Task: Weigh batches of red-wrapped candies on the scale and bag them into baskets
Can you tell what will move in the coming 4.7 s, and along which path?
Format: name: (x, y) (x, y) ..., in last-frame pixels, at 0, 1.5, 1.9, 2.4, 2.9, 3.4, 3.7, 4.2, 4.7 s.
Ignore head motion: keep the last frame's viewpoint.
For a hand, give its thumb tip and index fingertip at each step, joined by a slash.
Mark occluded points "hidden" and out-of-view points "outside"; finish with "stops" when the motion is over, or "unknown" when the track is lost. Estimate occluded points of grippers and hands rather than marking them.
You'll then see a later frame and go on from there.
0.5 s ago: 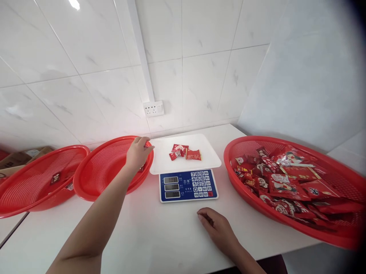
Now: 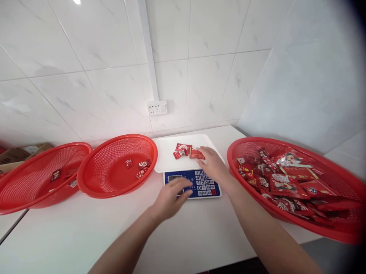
red packet with gold edge: (197, 154) (120, 186) stops
red packet with white cartoon: (184, 149) (146, 149) (120, 175) stops
left hand: (189, 189)/(192, 184) (173, 207)/(179, 207) (174, 208)/(179, 210) (186, 213)/(188, 212) (207, 218)/(208, 218) (202, 214)/(204, 213) (198, 212)/(200, 211) stops
right hand: (199, 159)/(196, 149) (147, 143)/(151, 131) (198, 149)/(198, 138) (256, 190)/(246, 168) (253, 165)/(248, 160) (243, 174)/(235, 160) (258, 159)/(250, 153) (241, 181)/(234, 162) (252, 157)/(249, 151)

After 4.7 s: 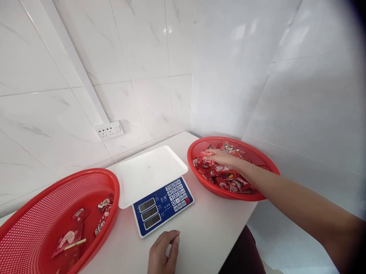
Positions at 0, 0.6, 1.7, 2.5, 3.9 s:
red candy with black label: (207, 156) (165, 162) (151, 179) stops
right hand: (205, 158)/(203, 153) (166, 165)/(162, 158) unknown

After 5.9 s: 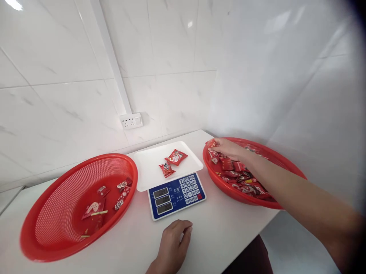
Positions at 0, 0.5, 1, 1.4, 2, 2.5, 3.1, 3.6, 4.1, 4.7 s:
red plastic mesh basket: (80, 206) (80, 206) (80, 206) (80, 206) (80, 206) (80, 206) (80, 206) (80, 206) (80, 206) (54, 210)
small orange-red candy: (211, 143) (174, 149) (157, 157) stops
small red candy: hidden hidden (170, 163) (170, 163) (170, 163) (170, 161) (189, 250) (187, 244) hidden hidden
left hand: (188, 229)/(193, 228) (187, 229)/(192, 227) (188, 230)/(193, 228) (190, 231)/(196, 229) (178, 197)/(180, 191) (172, 163)/(172, 155) (195, 258)/(193, 242) (194, 244)/(194, 255) (153, 217)/(160, 218) (89, 215)/(101, 208)
right hand: (207, 150)/(208, 148) (174, 157)/(171, 152) (197, 169)/(191, 164) (200, 216)/(197, 215) (196, 226)/(192, 224) (199, 228)/(193, 227) (193, 242)/(199, 250) (188, 233)/(198, 251) (235, 176)/(221, 177) (190, 220)/(185, 219)

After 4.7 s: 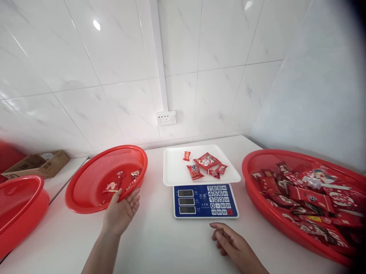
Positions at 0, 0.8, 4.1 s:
red plastic mesh basket: (107, 179) (82, 172) (72, 172)
left hand: (126, 190)/(135, 188) (93, 178)/(106, 174) (121, 164)/(117, 159)
right hand: (216, 232)/(209, 228) (214, 235)/(209, 233) (220, 214)/(213, 208)

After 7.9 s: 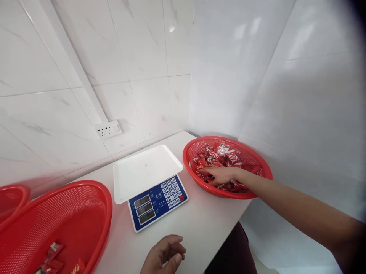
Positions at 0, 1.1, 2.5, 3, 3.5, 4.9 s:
red KitKat-style packet: hidden (210, 149) (136, 167) stops
left hand: (178, 255)/(181, 240) (177, 246)/(179, 236) stops
right hand: (209, 185)/(198, 170) (206, 155)/(203, 151) unknown

